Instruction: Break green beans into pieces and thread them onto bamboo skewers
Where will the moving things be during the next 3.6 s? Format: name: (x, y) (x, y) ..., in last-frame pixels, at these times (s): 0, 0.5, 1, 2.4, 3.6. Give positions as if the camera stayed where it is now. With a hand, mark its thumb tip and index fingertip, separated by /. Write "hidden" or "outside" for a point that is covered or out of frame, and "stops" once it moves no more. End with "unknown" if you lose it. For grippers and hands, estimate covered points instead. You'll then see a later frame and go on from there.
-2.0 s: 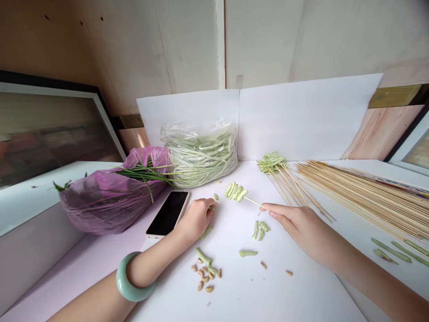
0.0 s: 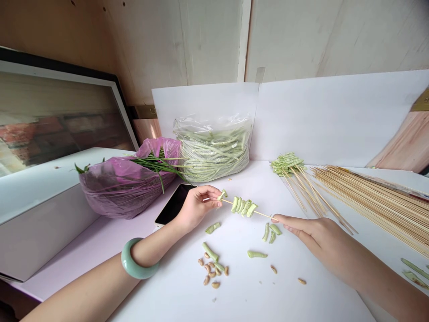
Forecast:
bamboo skewer with green bean pieces: (249, 210) (245, 211) (241, 214) (233, 212) (343, 150)
short green bean piece: (222, 195) (226, 198) (221, 200) (213, 192) (342, 121)
left hand: (228, 205)/(222, 197) (229, 209)/(224, 193) (231, 209)/(226, 200) (239, 215)/(239, 209) (231, 207)/(229, 196)
right hand: (290, 231)/(268, 222) (284, 231)/(263, 224) (282, 236)/(261, 228) (266, 237)/(247, 226) (340, 180)/(337, 174)

